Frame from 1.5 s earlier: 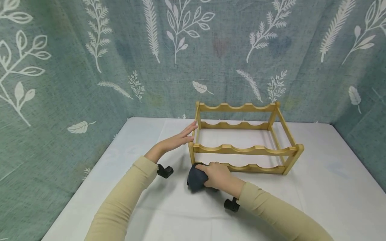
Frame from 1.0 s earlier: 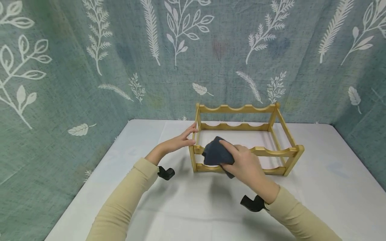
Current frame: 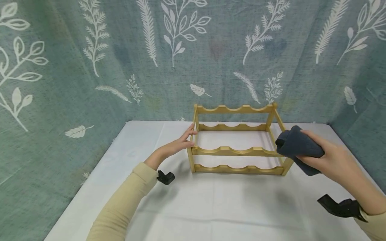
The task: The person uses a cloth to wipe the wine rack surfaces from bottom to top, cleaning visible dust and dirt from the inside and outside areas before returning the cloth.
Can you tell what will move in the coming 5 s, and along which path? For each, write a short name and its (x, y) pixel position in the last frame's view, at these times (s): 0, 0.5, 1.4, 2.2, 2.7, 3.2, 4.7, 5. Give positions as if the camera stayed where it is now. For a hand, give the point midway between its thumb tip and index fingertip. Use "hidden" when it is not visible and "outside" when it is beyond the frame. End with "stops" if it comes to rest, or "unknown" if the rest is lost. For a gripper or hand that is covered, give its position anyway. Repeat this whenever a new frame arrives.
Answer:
dark blue-gray cloth: (297, 147) (277, 119) (211, 145) (225, 152) (255, 156) hidden (266, 157) (263, 158)
wooden wine rack: (241, 139) (249, 153) (253, 165) stops
left hand: (190, 137) (193, 153) (193, 166) stops
right hand: (290, 142) (270, 114) (205, 143) (220, 149) (249, 152) unknown

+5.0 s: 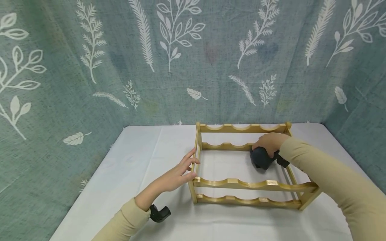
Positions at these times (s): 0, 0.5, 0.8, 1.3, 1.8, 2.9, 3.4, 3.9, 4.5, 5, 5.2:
dark blue-gray cloth: (260, 158) (217, 143) (207, 138) (241, 138) hidden (217, 138) (264, 137) (274, 129) (286, 120) (294, 130) (299, 138)
wooden wine rack: (251, 165) (251, 165) (251, 166) (251, 166) (251, 165) (252, 165) (251, 165) (252, 165) (251, 165) (240, 163) (236, 160)
left hand: (192, 168) (192, 168) (192, 168) (192, 169) (192, 168) (192, 168) (192, 169) (192, 169) (193, 165) (179, 144) (176, 136)
right hand: (253, 155) (211, 141) (202, 137) (234, 136) unknown

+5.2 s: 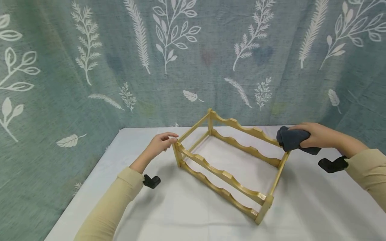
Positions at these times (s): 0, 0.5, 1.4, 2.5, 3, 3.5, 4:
dark blue-gray cloth: (293, 139) (292, 159) (268, 142) (276, 153) (271, 146) (242, 193) (209, 210)
wooden wine rack: (231, 162) (230, 159) (231, 159) (239, 155) (237, 148) stops
left hand: (172, 137) (177, 119) (203, 163) (205, 156) (203, 147) (201, 149) (202, 152)
right hand: (285, 137) (283, 157) (262, 140) (270, 152) (266, 145) (238, 186) (207, 207)

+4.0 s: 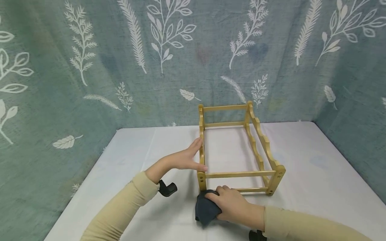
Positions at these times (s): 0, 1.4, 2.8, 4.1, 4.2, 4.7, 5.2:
dark blue-gray cloth: (207, 208) (230, 206) (280, 202) (281, 202) (284, 198) (276, 189) (221, 190)
right hand: (205, 205) (225, 203) (276, 199) (277, 200) (279, 196) (270, 187) (217, 187)

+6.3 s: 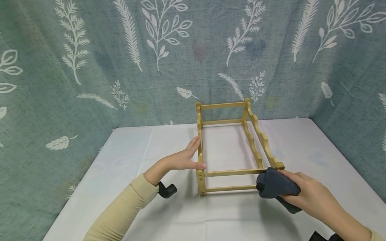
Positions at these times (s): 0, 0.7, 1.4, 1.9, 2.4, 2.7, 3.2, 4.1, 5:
dark blue-gray cloth: (276, 185) (223, 189) (200, 187) (203, 208) (205, 195) (204, 183) (207, 207) (236, 163) (225, 114)
wooden wine rack: (232, 144) (232, 144) (232, 144) (232, 144) (232, 144) (232, 144) hidden hidden (232, 154)
right hand: (270, 184) (221, 185) (199, 187) (199, 204) (202, 189) (203, 183) (203, 202) (234, 162) (221, 113)

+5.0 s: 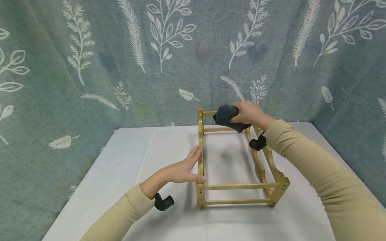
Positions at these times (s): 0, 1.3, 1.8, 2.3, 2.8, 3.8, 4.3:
dark blue-gray cloth: (227, 116) (230, 130) (223, 130) (210, 130) (230, 125) (206, 115) (227, 111)
right hand: (223, 115) (227, 126) (220, 128) (205, 129) (227, 123) (202, 115) (224, 110)

